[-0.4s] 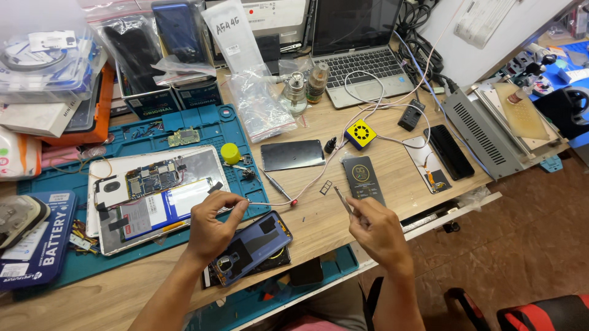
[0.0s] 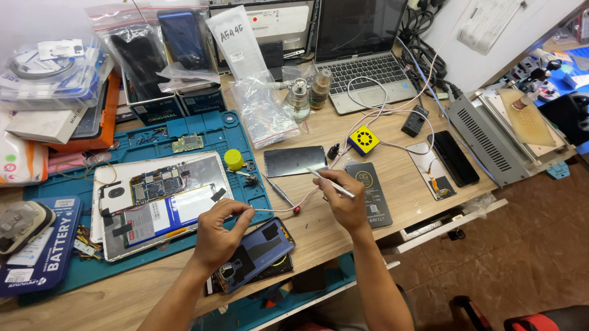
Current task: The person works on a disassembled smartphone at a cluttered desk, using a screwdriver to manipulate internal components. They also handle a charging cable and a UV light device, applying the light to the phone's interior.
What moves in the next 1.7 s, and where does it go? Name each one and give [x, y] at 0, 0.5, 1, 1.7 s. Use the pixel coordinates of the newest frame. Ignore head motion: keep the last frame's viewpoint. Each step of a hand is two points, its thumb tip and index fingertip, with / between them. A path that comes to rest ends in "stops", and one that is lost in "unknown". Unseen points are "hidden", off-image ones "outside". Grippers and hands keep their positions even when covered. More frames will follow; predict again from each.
slim silver screwdriver: [331, 183] [315, 176] [321, 182] [317, 170]
right hand: [319, 178]/[317, 175] [308, 174]/[304, 168] [310, 179]/[307, 172] [306, 170]/[305, 164]

